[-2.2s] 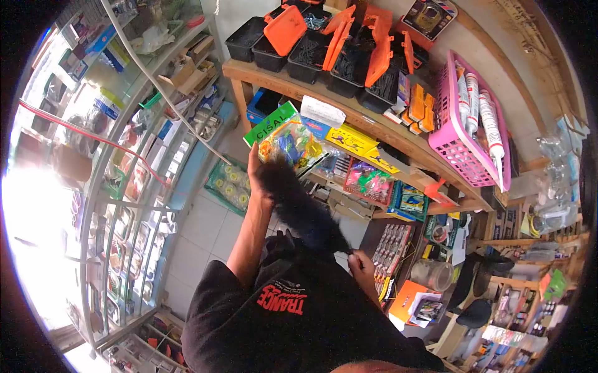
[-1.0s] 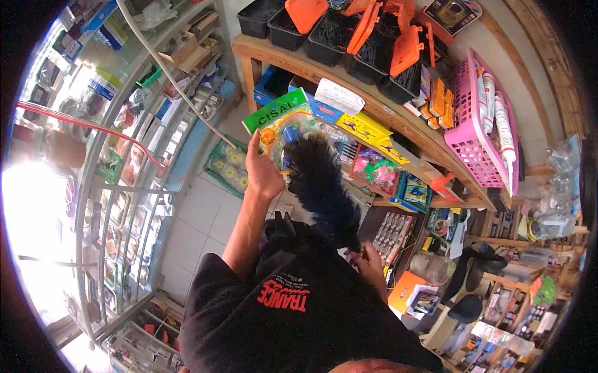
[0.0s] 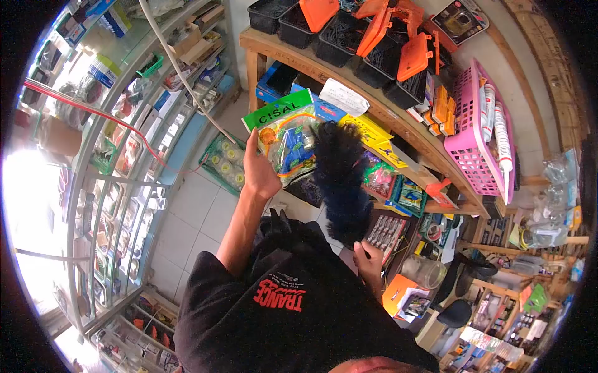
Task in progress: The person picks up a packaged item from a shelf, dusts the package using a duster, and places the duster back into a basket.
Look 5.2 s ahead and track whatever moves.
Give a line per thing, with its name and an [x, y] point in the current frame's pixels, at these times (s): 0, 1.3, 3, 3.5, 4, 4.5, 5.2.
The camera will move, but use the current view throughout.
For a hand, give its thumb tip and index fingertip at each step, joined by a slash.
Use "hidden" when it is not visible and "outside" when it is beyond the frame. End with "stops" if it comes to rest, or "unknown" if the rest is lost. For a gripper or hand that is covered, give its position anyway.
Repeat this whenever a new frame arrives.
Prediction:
green CISAL plastic package: [288, 136] [298, 152] [286, 152] [291, 130] [290, 139] [284, 136] [281, 141]
black feather duster: [343, 186] [344, 178] [322, 175] [315, 184] [305, 200] [303, 206] [324, 192]
left hand: [256, 130]/[290, 122] [264, 140]/[296, 133] [289, 154]/[299, 140] [255, 143]/[288, 132] [241, 141]/[281, 127] stops
right hand: [354, 245]/[356, 255] [358, 241]/[354, 246] [342, 239]/[341, 246] [344, 245]/[342, 240] [347, 248]/[344, 242] [350, 246]/[351, 253] [356, 243]/[356, 249]

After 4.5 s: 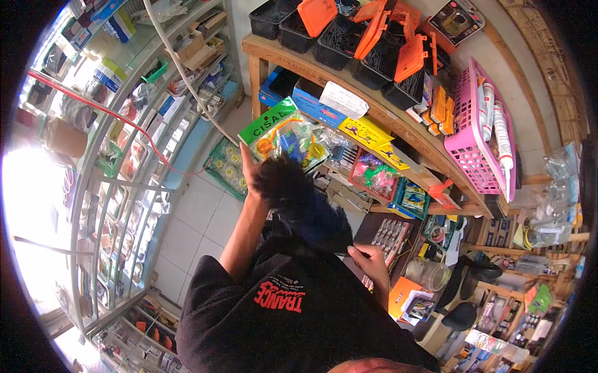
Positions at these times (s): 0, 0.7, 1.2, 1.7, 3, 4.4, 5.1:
green CISAL plastic package: [285, 138] [282, 142] [300, 153] [326, 177] [278, 132] [271, 139] [278, 132]
black feather duster: [305, 207] [325, 193] [392, 163] [392, 140] [302, 196] [314, 185] [308, 185]
left hand: [241, 141]/[279, 128] [244, 141]/[279, 128] [259, 144]/[299, 136] [285, 157]/[336, 158] [241, 135]/[276, 123] [246, 141]/[273, 130] [259, 146]/[282, 137]
right hand: [351, 247]/[353, 253] [357, 243]/[358, 250] [366, 227]/[371, 222] [353, 201]/[359, 196] [352, 231]/[352, 239] [344, 235]/[343, 245] [348, 230]/[347, 241]

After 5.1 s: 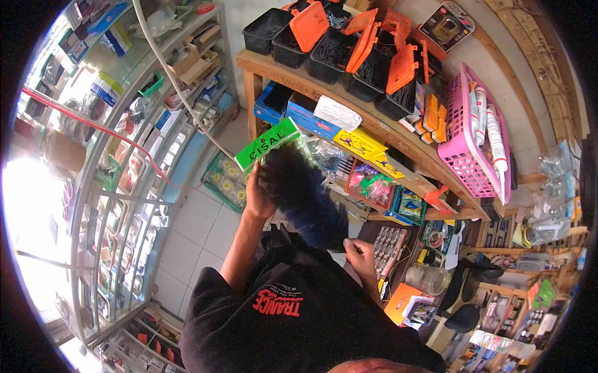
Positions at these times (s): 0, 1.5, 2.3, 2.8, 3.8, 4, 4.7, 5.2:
green CISAL plastic package: [274, 147] [289, 158] [309, 169] [322, 201] [383, 231] [386, 215] [377, 196] [367, 194]
black feather duster: [305, 198] [300, 219] [328, 226] [353, 246] [395, 238] [387, 245] [364, 245] [364, 235]
left hand: [256, 162]/[278, 152] [253, 158]/[279, 151] [276, 174]/[302, 166] [301, 203]/[320, 191] [368, 227]/[387, 215] [374, 216]/[392, 206] [349, 198]/[373, 187] [342, 201]/[366, 189]
right hand: [345, 241]/[345, 251] [345, 249]/[345, 259] [363, 262]/[358, 265] [385, 273]/[382, 279] [411, 273]/[408, 281] [406, 281]/[405, 287] [398, 274]/[399, 281] [394, 272]/[394, 279]

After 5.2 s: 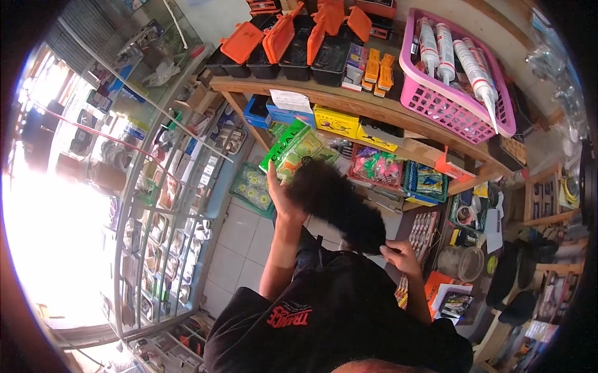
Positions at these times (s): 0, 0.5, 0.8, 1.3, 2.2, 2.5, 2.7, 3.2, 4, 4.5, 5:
green CISAL plastic package: [300, 154] [288, 159] [291, 158] [302, 156] [301, 148] [297, 142] [299, 150] [301, 163] [310, 172] stops
black feather duster: [339, 206] [343, 196] [329, 212] [332, 210] [356, 178] [347, 184] [354, 179] [351, 175] [350, 173] [356, 169] [349, 174]
left hand: [271, 162]/[300, 150] [264, 168]/[291, 153] [259, 171]/[288, 154] [266, 164]/[294, 150] [273, 150]/[303, 133] [271, 151]/[301, 136] [269, 154]/[299, 139] [271, 162]/[300, 149] [282, 164]/[309, 155] [280, 165]/[309, 156] [274, 168]/[307, 159]
right hand: [383, 246]/[386, 255] [381, 241]/[385, 249] [383, 239]/[387, 248] [384, 243]/[383, 248] [385, 234]/[391, 248] [385, 235]/[391, 248] [382, 234]/[389, 248] [381, 229]/[388, 244] [380, 226]/[384, 240] [377, 226]/[381, 239] [374, 229]/[376, 240]

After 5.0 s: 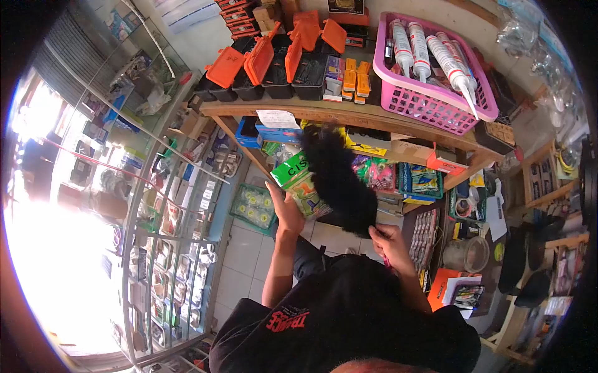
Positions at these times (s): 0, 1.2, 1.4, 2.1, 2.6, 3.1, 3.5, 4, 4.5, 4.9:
green CISAL plastic package: [304, 186] [298, 170] [289, 166] [269, 181] [270, 179] [288, 177] [300, 213] [306, 214] [305, 214] [307, 222]
black feather duster: [339, 182] [316, 215] [317, 211] [322, 210] [327, 205] [333, 220] [354, 209] [358, 216] [360, 210] [356, 216]
left hand: [267, 184]/[298, 172] [264, 188]/[278, 172] [254, 190]/[274, 172] [257, 183]/[274, 171] [256, 182]/[275, 171] [259, 183]/[278, 173] [272, 188]/[297, 182] [282, 189]/[304, 183] [279, 192]/[301, 186] [278, 194]/[303, 193]
right hand: [370, 232]/[373, 242] [362, 248]/[361, 248] [361, 250]/[359, 250] [365, 249]/[368, 258] [370, 246]/[369, 250] [389, 245]/[393, 253] [408, 239]/[410, 243] [412, 243]/[417, 248] [411, 240]/[413, 247] [409, 239]/[414, 248]

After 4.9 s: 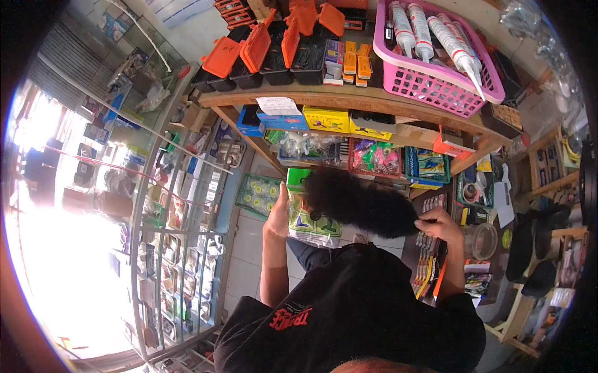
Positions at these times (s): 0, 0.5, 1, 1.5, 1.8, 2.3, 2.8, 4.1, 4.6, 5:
green CISAL plastic package: [311, 210] [314, 211] [321, 219] [325, 230] [307, 200] [298, 170] [289, 176] [275, 177] [273, 179] [291, 197]
black feather duster: [362, 202] [364, 191] [356, 199] [348, 210] [345, 195] [334, 206] [332, 212] [333, 213] [333, 207] [335, 185]
left hand: [281, 183]/[306, 181] [278, 187]/[305, 184] [276, 182]/[313, 182] [273, 183]/[318, 179] [268, 181]/[309, 170] [257, 186]/[291, 170] [246, 190]/[280, 169] [245, 195]/[273, 174] [249, 197]/[273, 176] [258, 200]/[280, 177]
right hand: [417, 226]/[422, 234] [417, 222]/[425, 232] [412, 222]/[414, 226] [405, 225]/[404, 224] [398, 229]/[398, 229] [389, 234]/[389, 231] [387, 236]/[386, 233] [390, 232]/[394, 237] [389, 233]/[392, 240] [380, 231]/[380, 235]

